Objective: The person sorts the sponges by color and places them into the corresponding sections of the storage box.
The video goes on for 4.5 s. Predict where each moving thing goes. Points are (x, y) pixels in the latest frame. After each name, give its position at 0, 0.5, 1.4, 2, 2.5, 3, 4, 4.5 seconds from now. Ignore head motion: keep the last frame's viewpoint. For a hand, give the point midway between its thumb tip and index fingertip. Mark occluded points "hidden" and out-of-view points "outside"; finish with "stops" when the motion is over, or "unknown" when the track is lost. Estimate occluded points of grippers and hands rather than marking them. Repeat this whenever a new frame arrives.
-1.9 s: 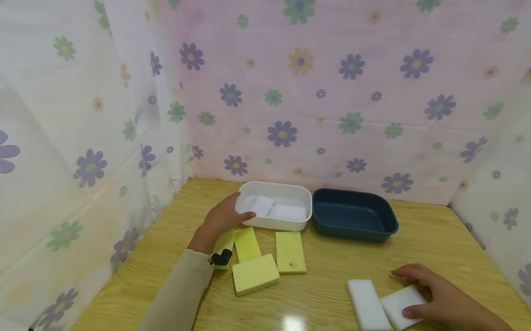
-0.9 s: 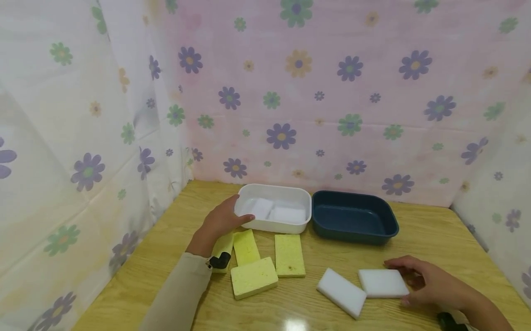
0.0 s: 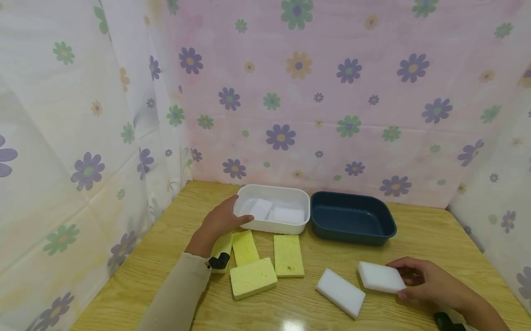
white rectangular sponge: (382, 278) (372, 268) (323, 230) (302, 206) (288, 201) (275, 200) (259, 197) (255, 200)
right hand: (386, 276) (377, 271) (328, 233) (305, 214) (289, 209) (276, 207) (259, 209) (255, 209)

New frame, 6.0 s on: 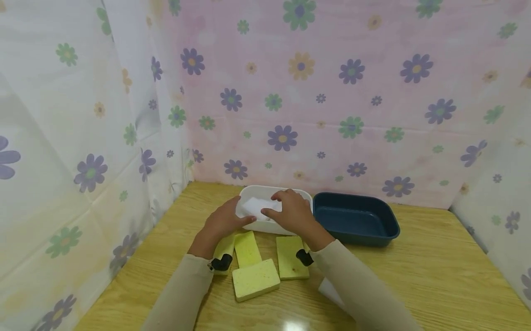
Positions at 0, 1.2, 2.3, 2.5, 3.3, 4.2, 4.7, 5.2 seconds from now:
white rectangular sponge: (330, 291) (330, 291) (330, 291) (344, 295) (343, 287) stops
right hand: (262, 206) (333, 256) (350, 292) (349, 291) (349, 285) (342, 292) (341, 288) (340, 288)

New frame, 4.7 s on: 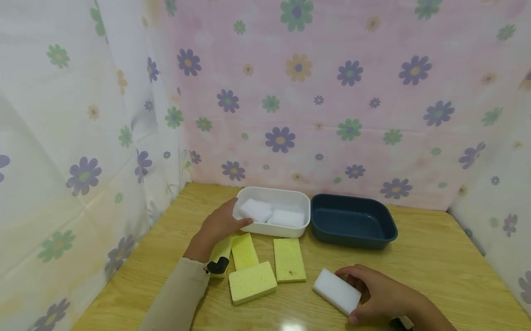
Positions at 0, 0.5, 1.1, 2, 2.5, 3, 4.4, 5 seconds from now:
white rectangular sponge: (337, 291) (338, 292) (338, 288) (332, 247) (312, 225) (298, 207) (265, 201) (262, 201)
right hand: (338, 291) (337, 292) (342, 291) (334, 252) (314, 233) (299, 215) (264, 207) (261, 206)

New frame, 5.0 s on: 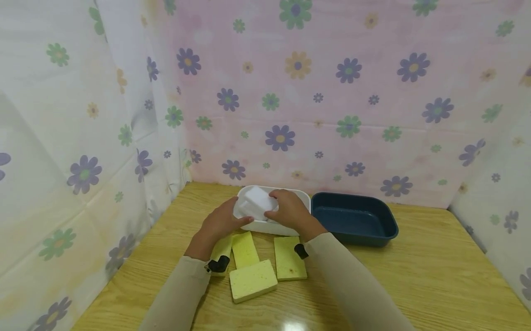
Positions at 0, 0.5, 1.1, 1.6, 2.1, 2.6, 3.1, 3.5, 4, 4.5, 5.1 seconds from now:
left hand: (244, 209) (244, 209) (243, 209) (244, 208) (244, 209) (244, 209) (243, 209) (243, 208) (243, 208) (249, 204) (290, 256)
right hand: (261, 205) (259, 206) (257, 206) (259, 206) (266, 205) (286, 212) (331, 215) (372, 210) (372, 215) (371, 217) unknown

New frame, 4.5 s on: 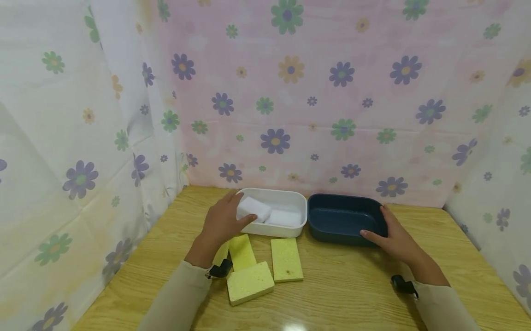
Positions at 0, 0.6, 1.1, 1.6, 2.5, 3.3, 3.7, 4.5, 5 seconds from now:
yellow sponge with a dark spot: (287, 259) (287, 259) (287, 259) (290, 264) (294, 267) (309, 245) (315, 229) (323, 213) (329, 204)
left hand: (245, 206) (286, 257) (282, 262) (283, 264) (288, 270) (303, 252) (306, 229) (311, 211) (318, 203)

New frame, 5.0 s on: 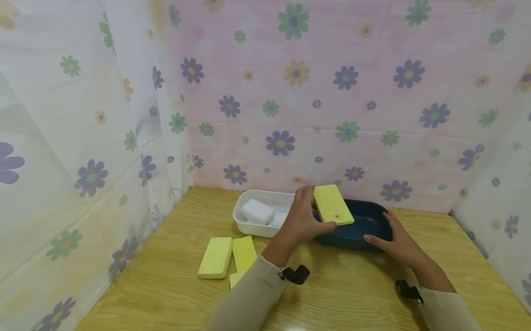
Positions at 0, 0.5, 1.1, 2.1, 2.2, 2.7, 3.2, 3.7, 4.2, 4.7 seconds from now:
yellow sponge with a dark spot: (333, 205) (336, 208) (338, 210) (335, 227) (335, 227) (332, 224) stops
left hand: (322, 204) (324, 209) (327, 211) (330, 217) (330, 221) (327, 229) (330, 226) (305, 228) (241, 224) (225, 233)

